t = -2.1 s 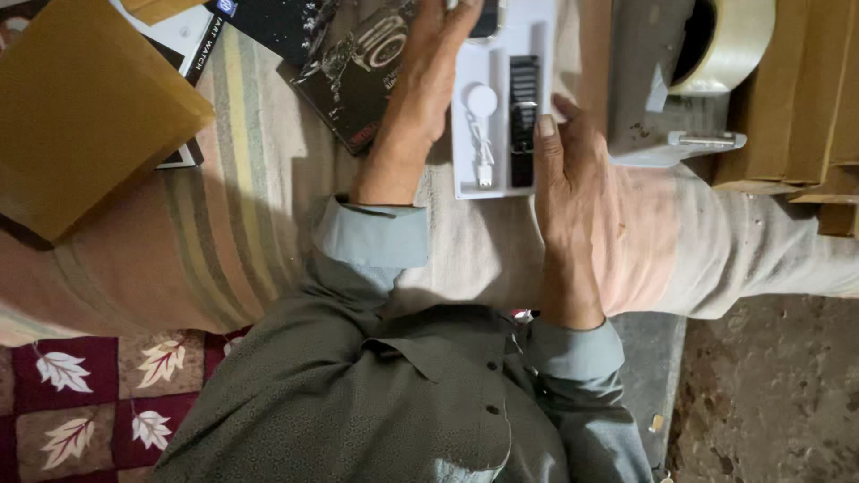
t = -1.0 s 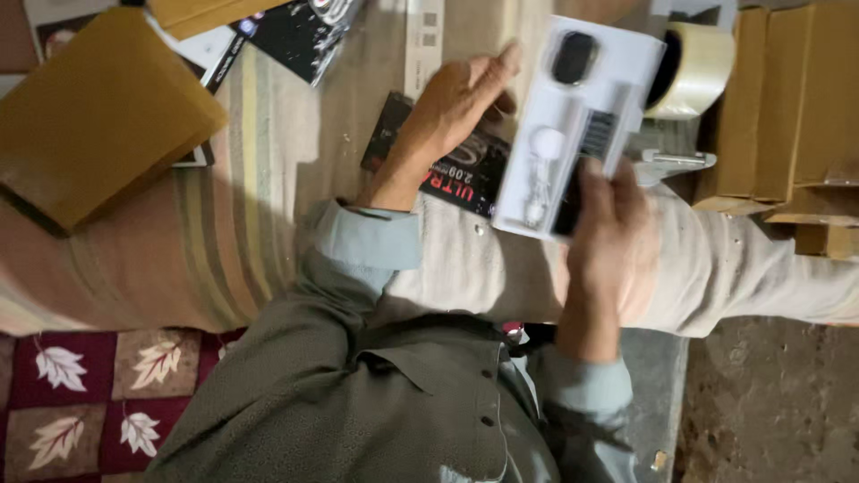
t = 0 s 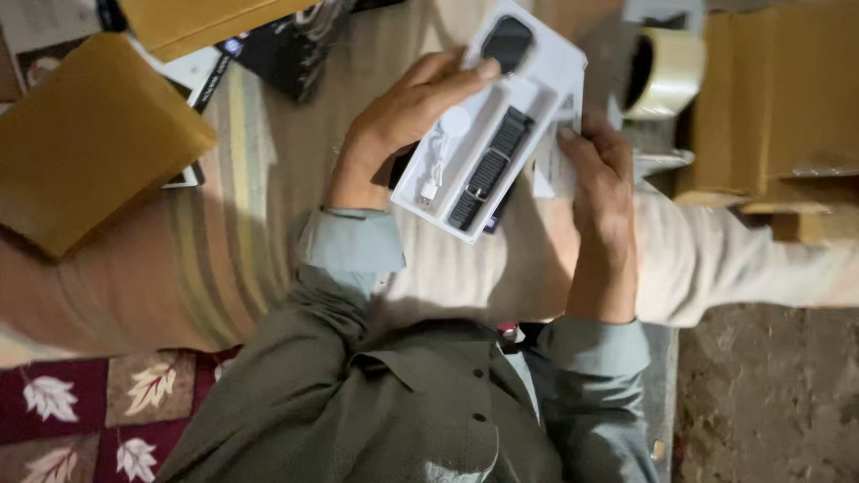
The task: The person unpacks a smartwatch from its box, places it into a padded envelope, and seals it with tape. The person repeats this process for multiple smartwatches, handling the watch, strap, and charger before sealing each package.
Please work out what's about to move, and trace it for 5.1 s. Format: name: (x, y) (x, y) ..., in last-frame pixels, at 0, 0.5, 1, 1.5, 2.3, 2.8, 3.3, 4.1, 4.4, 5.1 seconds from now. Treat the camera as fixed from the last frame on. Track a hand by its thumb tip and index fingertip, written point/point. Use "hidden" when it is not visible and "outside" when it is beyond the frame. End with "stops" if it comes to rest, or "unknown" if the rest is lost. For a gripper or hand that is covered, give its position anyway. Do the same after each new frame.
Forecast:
white tray with smartwatch, strap and charger: (489, 118) (568, 120) (558, 103) (563, 100) (533, 97) (478, 67) (440, 123) hidden hidden hidden
black ULTRA smartwatch box lid: (498, 212) (498, 212) (498, 212) (498, 212) (498, 212) (569, 231) (507, 117) (489, 110) (487, 105) (520, 133)
small white paper leaflet: (554, 154) (592, 197) (588, 204) (590, 142) (517, 85) (447, 51) hidden hidden hidden hidden
left hand: (484, 73)/(486, 61) (484, 48)/(534, 70) (472, 51)/(525, 43) (473, 55)/(539, 51) (466, 48)/(497, 46) (377, 32)/(399, 36) (425, 22)/(472, 44) (417, 24)/(462, 36) (441, 56)/(471, 41) (489, 145)/(481, 34)
right hand: (565, 131)/(559, 109) (614, 156)/(604, 150) (600, 197)/(590, 190) (595, 153)/(582, 152) (483, 215)/(544, 161) (579, 287)/(627, 210) (539, 205)/(598, 85) (520, 200)/(561, 78) (527, 165)/(539, 72) (575, 154)/(638, 99)

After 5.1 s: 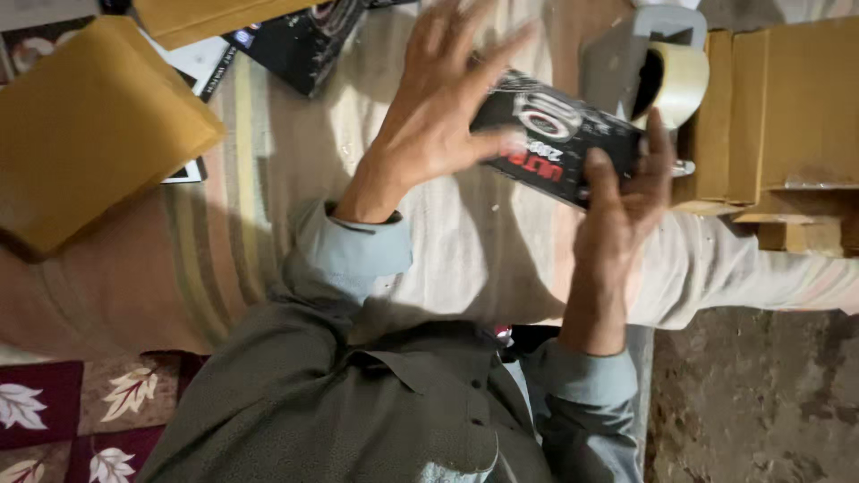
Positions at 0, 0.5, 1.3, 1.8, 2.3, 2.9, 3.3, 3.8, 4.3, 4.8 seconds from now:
black ULTRA smartwatch box lid: (553, 134) (504, 147) (510, 153) stops
small brown cardboard mailer box: hidden hidden hidden hidden (527, 96) (551, 99) (510, 118) (498, 107) (502, 76) (508, 80)
left hand: (513, 147)/(522, 37) (500, 196)/(542, 104) (515, 185)/(520, 116) (510, 119)/(502, 107) (504, 56)/(508, 19) (532, 109)/(464, 26) (561, 148)/(548, 94) (561, 149)/(564, 115) (443, 52)/(436, 55) (461, 67)/(423, 81)
right hand: (595, 161)/(657, 114) (566, 170)/(578, 141) unknown

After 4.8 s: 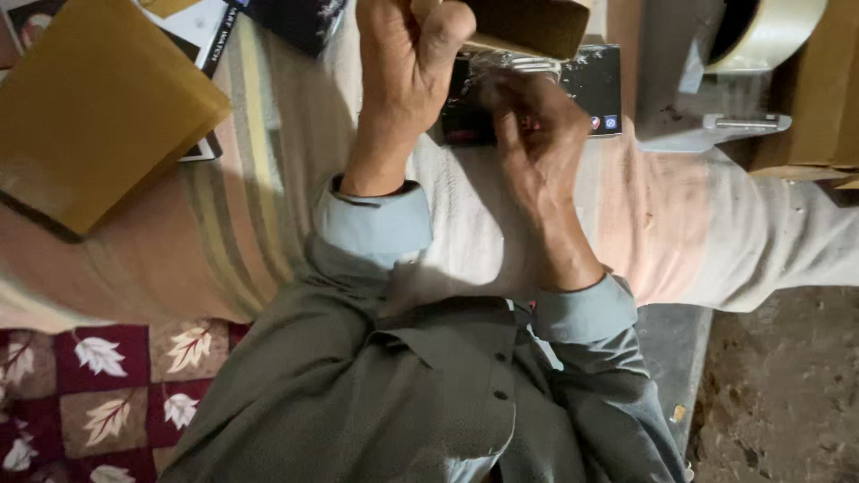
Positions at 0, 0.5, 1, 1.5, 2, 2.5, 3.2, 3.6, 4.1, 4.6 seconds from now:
black ULTRA smartwatch box lid: (530, 91) (481, 132) (727, 235) (672, 187) (520, 136) (600, 89) (561, 99) hidden hidden hidden
small brown cardboard mailer box: (517, 19) (496, 25) (541, 57) (535, 54) (525, 104) (592, 103) (560, 114) (555, 107) (555, 109) (552, 74)
left hand: (454, 7)/(417, 28) (429, 27)/(400, 41) (525, 115)/(572, 15) (521, 144)/(572, 41) (469, 153)/(515, 63) (554, 74)/(561, 47) (517, 56)/(527, 46) (518, 48)/(508, 29) (530, 52)/(532, 48) (609, 166)/(586, 46)
right hand: (506, 99)/(507, 69) (524, 126)/(575, 94) (850, 286)/(850, 276) (751, 261)/(810, 242) (506, 170)/(653, 121) (620, 134)/(658, 115) (660, 131)/(638, 97) (656, 104)/(634, 82) (640, 113)/(635, 80) (707, 222)/(648, 83)

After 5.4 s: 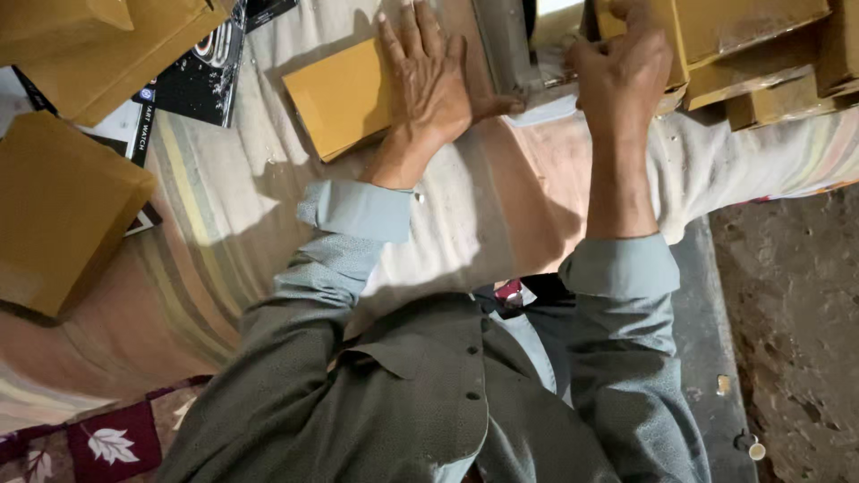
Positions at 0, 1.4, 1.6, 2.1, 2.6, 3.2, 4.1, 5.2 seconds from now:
small brown cardboard mailer box: (360, 94) (360, 94) (360, 94) (343, 89) (359, 98) (346, 95) (415, 47) (447, 36)
strip of clear tape: hidden (572, 130) (571, 133) (550, 157) (426, 112) (424, 86) (421, 14) hidden
left hand: (520, 109)/(455, 32) (507, 110)/(456, 33) (510, 111)/(458, 32) (442, 112)/(436, 55) (447, 145)/(367, 53) (436, 153)/(376, 43) (439, 63)/outside (495, 52)/outside
right hand: (577, 40)/(610, 3) (587, 114)/(589, 121) (589, 116)/(591, 124) (547, 149)/(550, 157) (438, 117)/(464, 22) (437, 82)/(486, 22) (459, 53)/outside (507, 39)/(479, 37)

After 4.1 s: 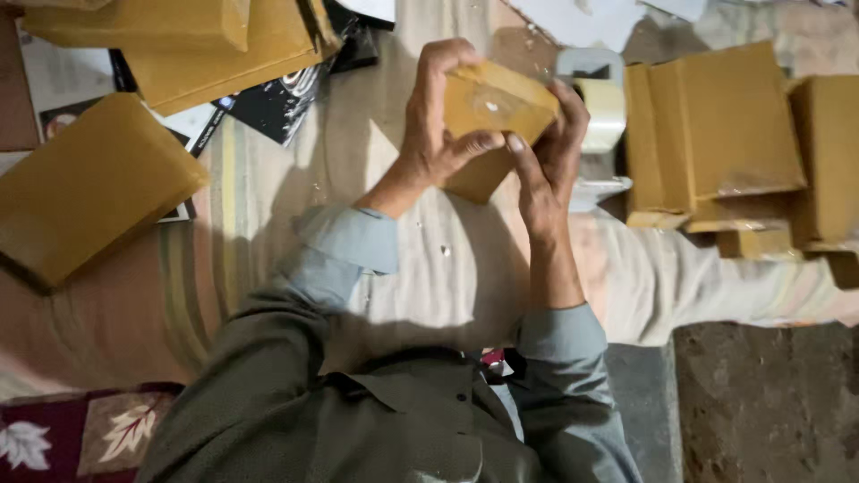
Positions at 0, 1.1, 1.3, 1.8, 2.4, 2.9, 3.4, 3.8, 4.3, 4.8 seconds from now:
small brown cardboard mailer box: (494, 123) (516, 122) (463, 113) (438, 135) (450, 137) (454, 134) (450, 138) (456, 140) (465, 137) (448, 127)
left hand: (500, 140)/(467, 49) (546, 141)/(520, 85) (504, 94)/(462, 56) (409, 65)/(397, 50) (436, 111)/(408, 89) (438, 121)/(415, 87) (445, 119)/(446, 97) (444, 195)/(443, 102) (453, 136)/(421, 103) (448, 110)/(437, 87)
right hand: (512, 138)/(562, 91) (548, 136)/(525, 131) (522, 123)/(495, 126) (519, 111)/(507, 133) (446, 125)/(502, 105) (474, 115)/(500, 107) (461, 110)/(471, 100) (445, 185)/(477, 117) (523, 92)/(530, 95) (474, 106)/(503, 77)

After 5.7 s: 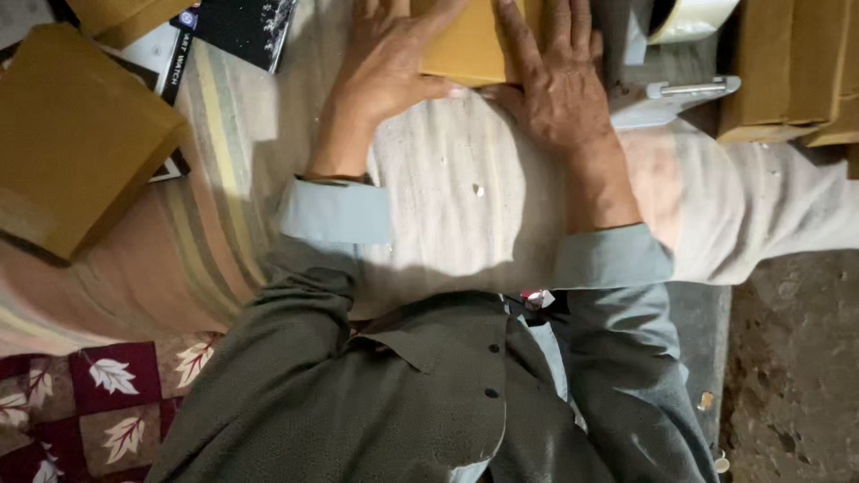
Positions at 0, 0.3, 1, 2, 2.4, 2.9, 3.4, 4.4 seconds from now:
small brown cardboard mailer box: (476, 38) (477, 40) (469, 58) (453, 64) (456, 62) (452, 65) (442, 67) (464, 79)
left hand: (453, 98)/outside (466, 40)/outside (458, 17)/outside (439, 36)/(405, 7) (438, 36)/outside (437, 38)/outside (430, 35)/outside (432, 144)/(435, 17)
right hand: (477, 95)/outside (479, 44)/outside (491, 1)/outside (477, 48)/(486, 5) (494, 40)/outside (482, 43)/outside (455, 35)/outside (477, 153)/(490, 36)

